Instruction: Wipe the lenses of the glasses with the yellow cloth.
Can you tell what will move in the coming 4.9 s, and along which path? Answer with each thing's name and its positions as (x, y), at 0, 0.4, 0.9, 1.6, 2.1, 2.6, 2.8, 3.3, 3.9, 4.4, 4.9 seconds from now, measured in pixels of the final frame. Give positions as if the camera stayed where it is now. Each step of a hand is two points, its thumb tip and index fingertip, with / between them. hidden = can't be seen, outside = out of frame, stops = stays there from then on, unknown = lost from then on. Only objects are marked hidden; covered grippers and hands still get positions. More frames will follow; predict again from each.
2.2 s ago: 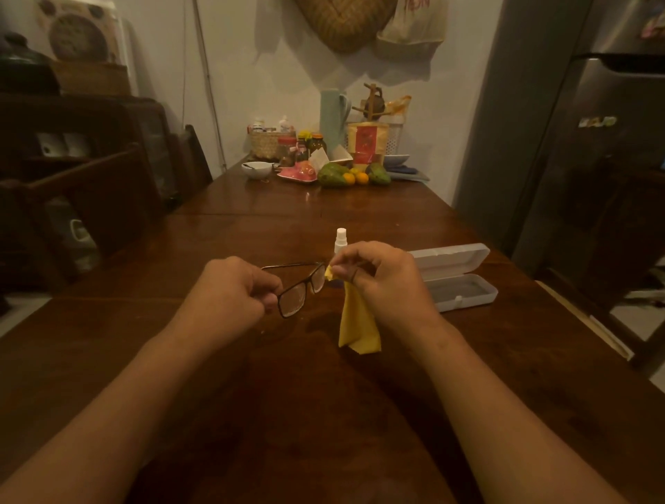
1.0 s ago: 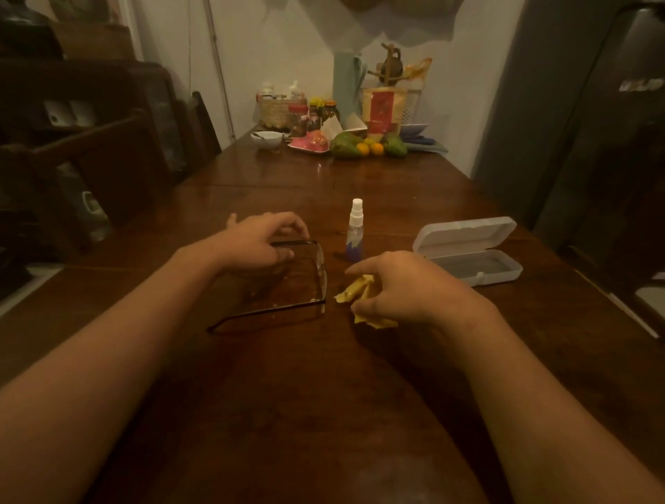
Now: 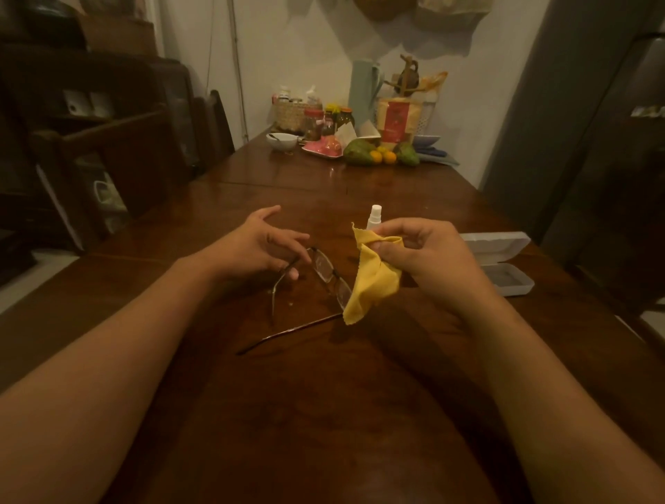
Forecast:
dark-framed eyeglasses: (334, 276) (322, 272) (329, 283) (352, 258) (362, 254) (359, 254) (362, 256) (365, 257) (362, 254) (357, 250) (357, 249)
yellow cleaning cloth: (372, 274) (357, 294) (389, 285) (374, 272) (367, 285) (372, 292) (376, 293) (378, 301) (380, 302) stops
left hand: (296, 280)/(311, 259) (304, 260)/(318, 252) (299, 249)/(312, 242) (318, 236)/(326, 225) (342, 231)/(351, 221) (344, 233)/(349, 222) (343, 233)/(348, 222) (347, 231)/(353, 221) (344, 226)/(353, 218) (334, 221)/(353, 214) (332, 219)/(344, 209)
right hand: (372, 241)/(366, 229) (355, 255)/(345, 242) (383, 240)/(376, 232) (374, 237)/(373, 220) (357, 245)/(351, 241) (354, 255)/(352, 241) (362, 253)/(361, 239) (363, 257)/(359, 243) (367, 260)/(360, 248) (360, 264)/(343, 246) (373, 266)/(352, 251)

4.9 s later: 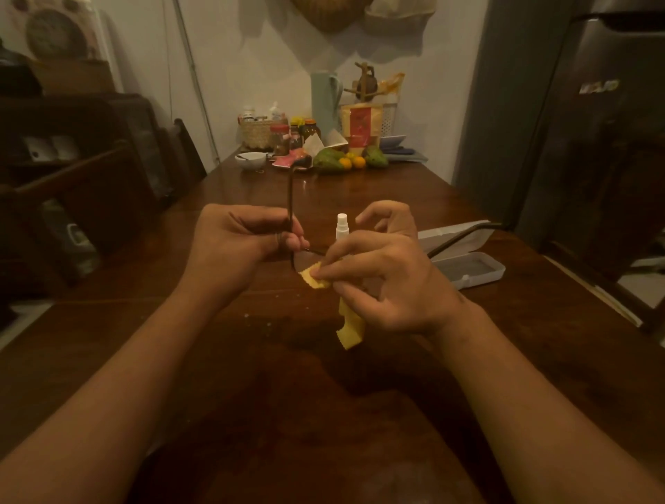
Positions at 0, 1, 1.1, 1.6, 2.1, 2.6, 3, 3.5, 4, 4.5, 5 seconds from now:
dark-framed eyeglasses: (320, 262) (318, 265) (320, 265) (314, 264) (312, 268) (318, 270) (320, 267) (313, 260) (313, 251) (308, 247) (313, 239)
yellow cleaning cloth: (349, 316) (343, 312) (340, 309) (334, 313) (331, 313) (333, 311) (334, 314) (329, 313) (328, 315) (331, 317) (333, 310)
left hand: (292, 235)/(300, 225) (295, 240)/(305, 232) (291, 237)/(301, 228) (289, 238)/(301, 227) (297, 240)/(306, 232) (300, 242)/(310, 233) (296, 237)/(306, 227) (288, 228)/(297, 217) (282, 228)/(289, 215) (284, 227)/(289, 214) (279, 219)/(283, 210)
right hand: (337, 277)/(315, 265) (319, 275)/(310, 264) (332, 277)/(320, 268) (320, 275)/(305, 259) (313, 275)/(305, 261) (322, 267)/(317, 255) (333, 272)/(320, 263) (323, 266)/(310, 253) (316, 279)/(304, 255) (316, 276)/(300, 245) (323, 264)/(313, 238)

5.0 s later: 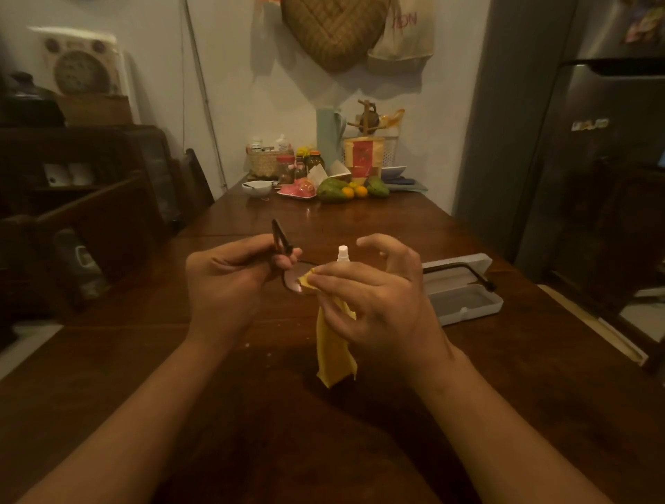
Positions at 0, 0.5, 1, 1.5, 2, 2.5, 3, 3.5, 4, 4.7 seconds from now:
dark-framed eyeglasses: (314, 273) (311, 278) (310, 278) (314, 284) (311, 288) (308, 287) (306, 287) (308, 287) (304, 285) (309, 291)
yellow cleaning cloth: (332, 343) (329, 350) (328, 349) (326, 348) (327, 348) (325, 348) (324, 348) (324, 349) stops
left hand: (282, 255)/(286, 246) (288, 259)/(294, 246) (286, 261)/(292, 247) (286, 261)/(292, 245) (293, 263)/(303, 254) (289, 261)/(300, 249) (290, 260)/(297, 244) (292, 261)/(298, 249) (296, 261)/(301, 253) (285, 255)/(292, 241)
right hand: (323, 297)/(314, 272) (318, 305)/(307, 280) (321, 305)/(311, 283) (321, 305)/(310, 286) (317, 300)/(308, 280) (318, 300)/(310, 284) (321, 305)/(307, 283) (318, 302)/(306, 281) (309, 307)/(301, 283) (315, 314)/(311, 297)

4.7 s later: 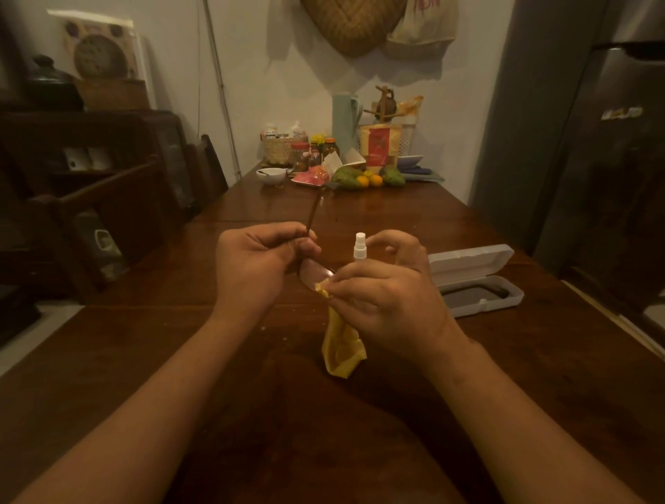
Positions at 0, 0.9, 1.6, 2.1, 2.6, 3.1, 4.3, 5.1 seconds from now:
dark-framed eyeglasses: (328, 276) (327, 270) (327, 271) (324, 271) (326, 271) (318, 277) (328, 256) (337, 251)
yellow cleaning cloth: (341, 339) (340, 336) (341, 336) (338, 335) (338, 337) (349, 330) (348, 313) (361, 303)
left hand: (304, 240)/(312, 225) (306, 241)/(318, 226) (307, 239)/(313, 219) (301, 236)/(310, 218) (307, 240)/(317, 228) (289, 228)/(288, 214) (275, 223)/(278, 212) unknown
right hand: (333, 299)/(330, 282) (334, 292)/(324, 264) (334, 295)/(322, 271) (335, 296)/(327, 277) (331, 295)/(325, 275) (355, 284)/(353, 271) (361, 284)/(360, 267) (369, 268)/(362, 241)

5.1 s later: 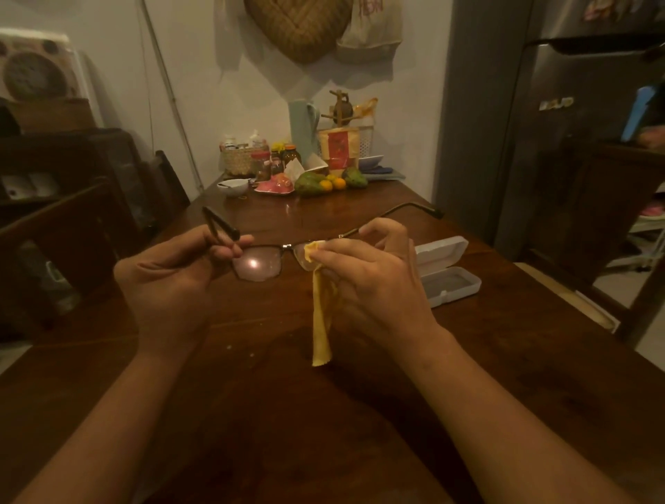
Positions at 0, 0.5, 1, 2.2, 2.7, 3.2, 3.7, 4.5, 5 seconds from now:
dark-framed eyeglasses: (290, 261) (295, 257) (293, 260) (287, 272) (288, 269) (293, 271) (279, 273) (284, 269) (273, 269)
yellow cleaning cloth: (322, 310) (328, 309) (334, 309) (334, 323) (331, 319) (335, 328) (332, 336) (327, 331) (331, 329)

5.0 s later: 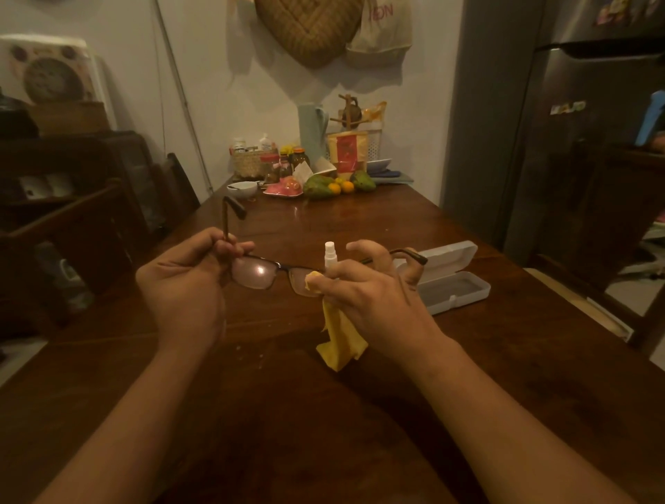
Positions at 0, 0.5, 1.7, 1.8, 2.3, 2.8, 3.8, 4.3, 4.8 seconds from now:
dark-framed eyeglasses: (284, 271) (301, 278) (301, 287) (297, 287) (295, 287) (299, 288) (302, 278) (307, 277) (299, 276)
yellow cleaning cloth: (340, 331) (332, 327) (321, 336) (319, 338) (319, 336) (319, 338) (324, 328) (330, 322) (327, 328)
left hand: (227, 241)/(233, 235) (249, 246)/(260, 240) (269, 258)/(281, 247) (266, 258)/(280, 249) (268, 258)/(282, 251) (279, 264)/(288, 258) (249, 247)/(255, 240) (254, 248)/(266, 240) (249, 246)/(260, 238)
right hand: (336, 301)/(308, 278) (328, 291)/(323, 279) (312, 302)/(305, 288) (311, 306)/(299, 294) (309, 305)/(293, 288) (308, 299)/(299, 290) (326, 295)/(322, 289) (339, 286)/(323, 273) (331, 287)/(318, 273)

